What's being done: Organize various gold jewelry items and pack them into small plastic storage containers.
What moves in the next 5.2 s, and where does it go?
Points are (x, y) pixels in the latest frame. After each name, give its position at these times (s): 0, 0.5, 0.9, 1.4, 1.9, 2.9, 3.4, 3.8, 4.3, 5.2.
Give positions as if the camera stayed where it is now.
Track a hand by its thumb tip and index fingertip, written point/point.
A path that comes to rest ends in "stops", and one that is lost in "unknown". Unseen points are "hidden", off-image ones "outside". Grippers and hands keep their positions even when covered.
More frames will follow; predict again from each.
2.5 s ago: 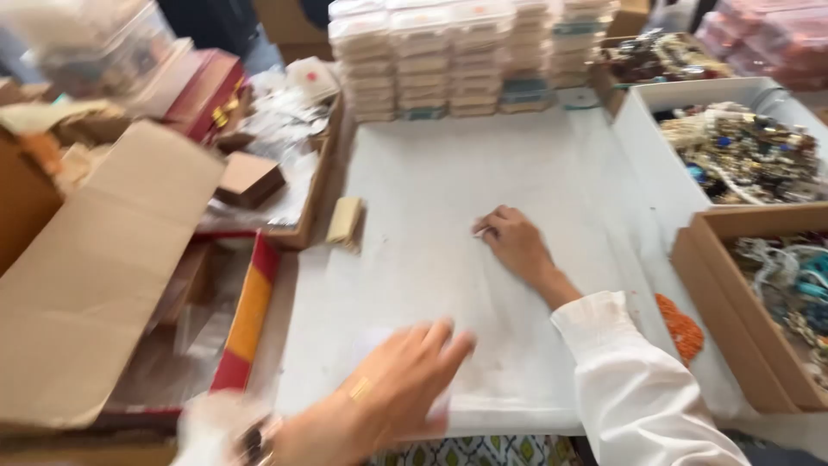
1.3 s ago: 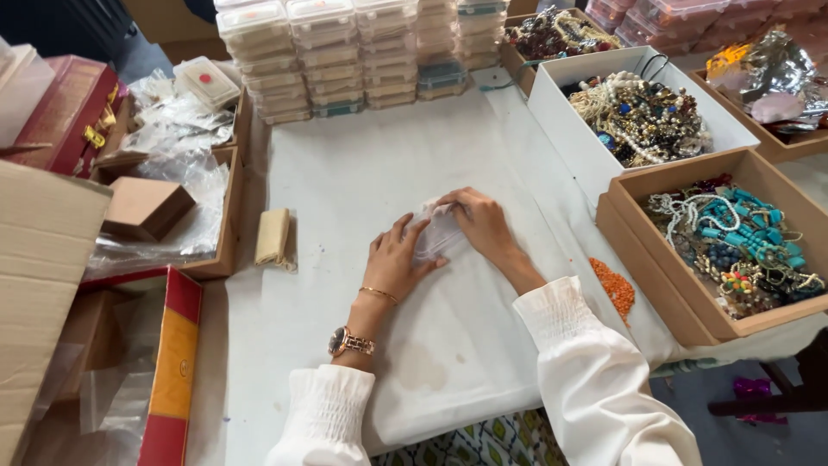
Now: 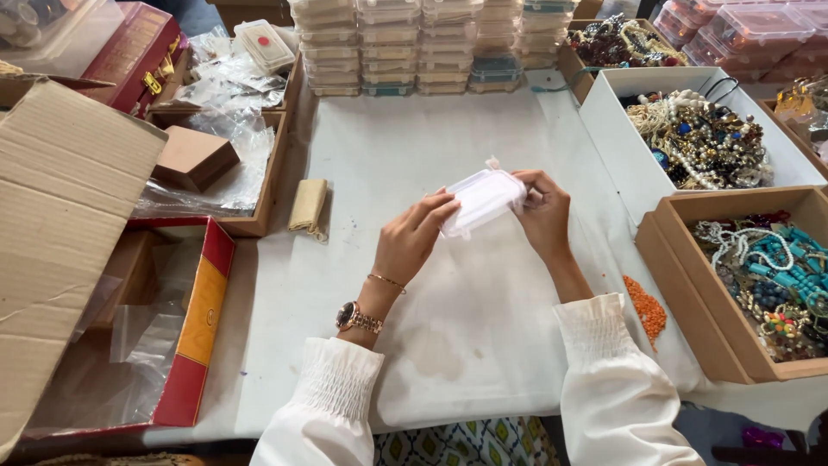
clear plastic hinged container: (480, 202) (463, 203) (456, 221) (444, 213) (455, 217) (455, 221) (463, 214) (448, 212) (451, 215) (462, 214)
pale pink wiping cloth: (524, 195) (503, 208) (499, 214) (504, 212) (510, 212) (509, 212) (506, 198) (476, 210) (441, 224) (454, 232)
left hand: (438, 211)/(447, 196) (422, 209)/(433, 185) (435, 243)/(445, 208) (439, 241)/(448, 205) (446, 235)/(457, 198) (460, 228)/(438, 217) (461, 247)/(441, 204) (453, 245)/(415, 180) (452, 248)/(421, 180) (446, 237)/(431, 197)
right hand: (502, 197)/(510, 178) (502, 213)/(501, 202) (503, 214)/(498, 203) (506, 212)/(503, 202) (512, 212)/(504, 201) (502, 212)/(505, 208) (505, 207)/(502, 189) (444, 239)/(439, 230) (447, 255)/(447, 232) (439, 256)/(460, 232)

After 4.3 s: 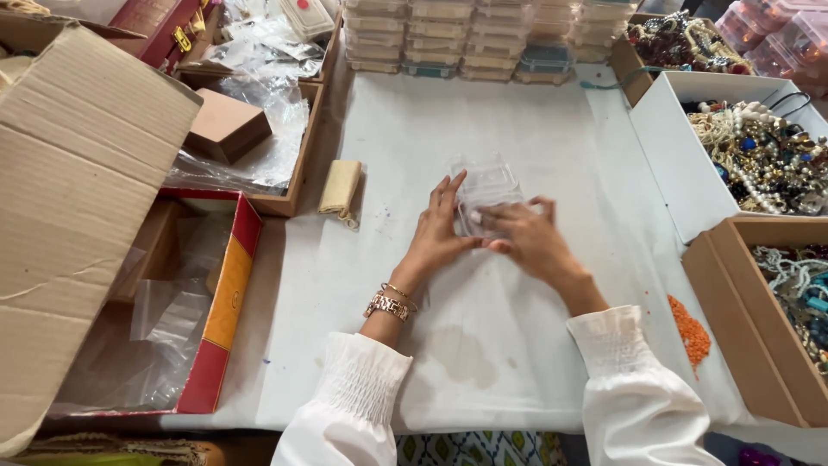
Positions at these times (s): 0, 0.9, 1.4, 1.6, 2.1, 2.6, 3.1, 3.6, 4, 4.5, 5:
pale pink wiping cloth: (479, 216) (492, 226) (475, 220) (475, 221) (474, 221) (474, 221) (475, 224) (476, 227) (507, 215) (479, 226) (617, 172)
left hand: (487, 242)/(462, 167) (483, 230)/(471, 186) (481, 233)/(476, 199) (486, 240)/(470, 182) (494, 242)/(467, 189) (483, 240)/(471, 191) (489, 242)/(474, 193) (485, 241)/(472, 193) (493, 243)/(473, 194) (486, 243)/(475, 194) (500, 246)/(468, 190)
right hand: (484, 249)/(482, 225) (473, 249)/(496, 226) (474, 241)/(484, 208) (480, 240)/(470, 225) (492, 234)/(513, 234) (463, 255)/(474, 211) (478, 236)/(516, 228) (460, 254)/(478, 233) (476, 227)/(508, 224) (462, 230)/(477, 229) (570, 198)/(572, 184)

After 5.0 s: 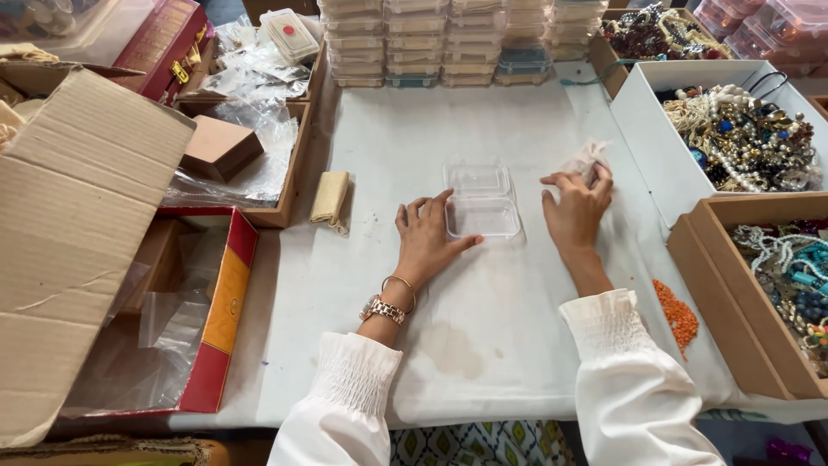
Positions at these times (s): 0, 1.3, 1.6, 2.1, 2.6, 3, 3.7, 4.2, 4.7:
folded beige packet: (331, 199) (334, 182) (422, 182) (467, 208) (486, 200) (481, 216) stops
left hand: (482, 243)/(447, 192) (331, 199)/(322, 178) (418, 191)/(409, 177) (467, 215)/(447, 177) (468, 229)/(452, 181) (466, 230)/(459, 200) (467, 228)/(465, 215) (442, 208)/(440, 200) (455, 213)/(455, 200)
right hand: (546, 193)/(547, 179) (481, 211)/(484, 192) (478, 210)/(483, 183) (489, 208)/(491, 199) (515, 191)/(515, 181) (498, 207)/(503, 199) stops

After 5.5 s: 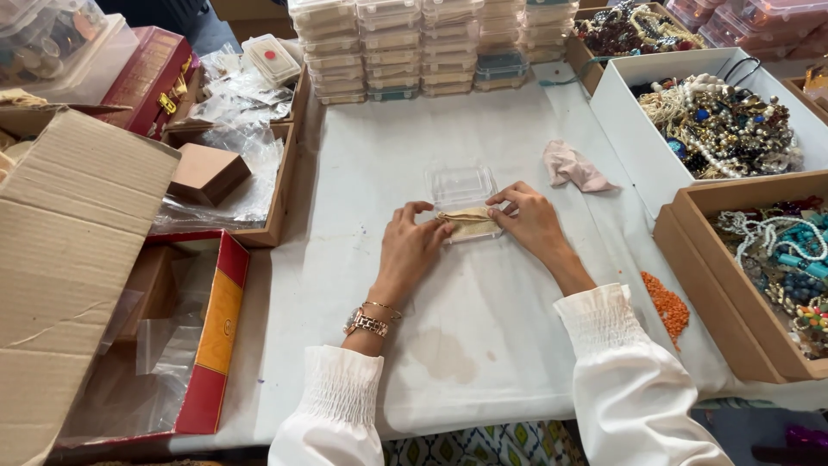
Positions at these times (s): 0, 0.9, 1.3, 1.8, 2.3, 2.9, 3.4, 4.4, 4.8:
left hand: (446, 224)/(441, 226) (441, 227)/(438, 225) (453, 238)/(442, 227) (455, 244)/(440, 226) (455, 250)/(444, 205) (448, 238)/(445, 209) (443, 230)/(440, 203) (445, 236)/(454, 204) (448, 238)/(460, 202)
right hand: (489, 213)/(489, 205) (489, 216)/(495, 187) (492, 217)/(496, 187) (490, 219)/(492, 182) (494, 221)/(493, 202) (501, 213)/(484, 197) (483, 235)/(476, 190) (481, 230)/(473, 196) (495, 216)/(470, 200)

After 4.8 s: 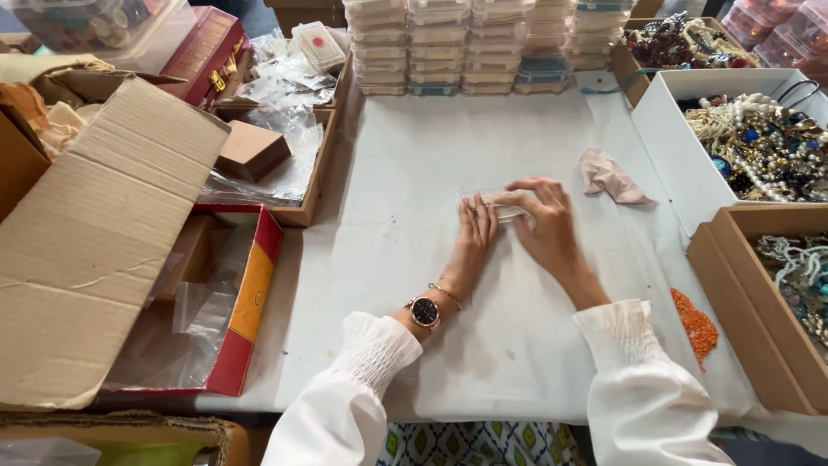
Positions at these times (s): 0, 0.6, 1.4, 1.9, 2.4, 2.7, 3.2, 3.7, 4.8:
left hand: (475, 237)/(491, 202) (467, 254)/(479, 228) (451, 254)/(466, 226) (470, 234)/(486, 207) (473, 248)/(484, 213) (479, 255)/(489, 210) (464, 248)/(477, 221) (476, 245)/(488, 213) (473, 218)/(481, 184)
right hand: (526, 219)/(503, 201) (429, 333)/(413, 296) (421, 321)/(397, 290) (428, 322)/(411, 290) (440, 306)/(426, 276) (441, 300)/(421, 271) (454, 281)/(439, 251) (448, 279)/(433, 246) (513, 212)/(517, 182)

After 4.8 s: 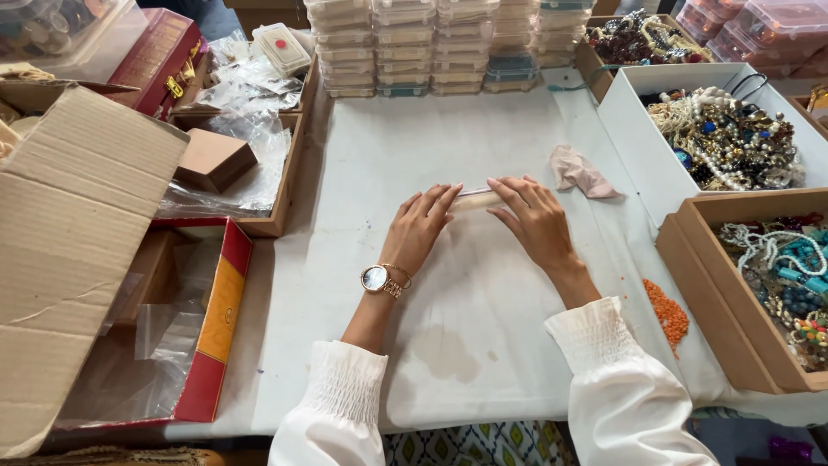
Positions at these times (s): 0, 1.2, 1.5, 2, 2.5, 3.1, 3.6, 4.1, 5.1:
clear plastic hinged container: (474, 201) (471, 216) (471, 217) (473, 217) (472, 218) (468, 209) (464, 212) (469, 221) (463, 223)
pale pink wiping cloth: (580, 173) (580, 173) (580, 173) (580, 173) (580, 173) (580, 173) (569, 174) (492, 202) (469, 203)
folded beige packet: (474, 203) (471, 223) (471, 224) (473, 224) (472, 225) (468, 209) (464, 210) (467, 220) (457, 225)
left hand: (450, 217)/(457, 183) (450, 209)/(455, 192) (450, 210)/(455, 192) (450, 212)/(456, 192) (450, 213)/(455, 194) (443, 229)/(462, 205) (455, 237)/(435, 196) (463, 246)/(444, 207) (453, 245)/(433, 198)
right hand: (490, 210)/(492, 179) (491, 210)/(487, 191) (491, 211)/(487, 192) (491, 211)/(487, 194) (490, 212)/(486, 194) (512, 223)/(490, 205) (553, 191)/(569, 165) (498, 201)/(505, 176) (453, 251)/(455, 204)

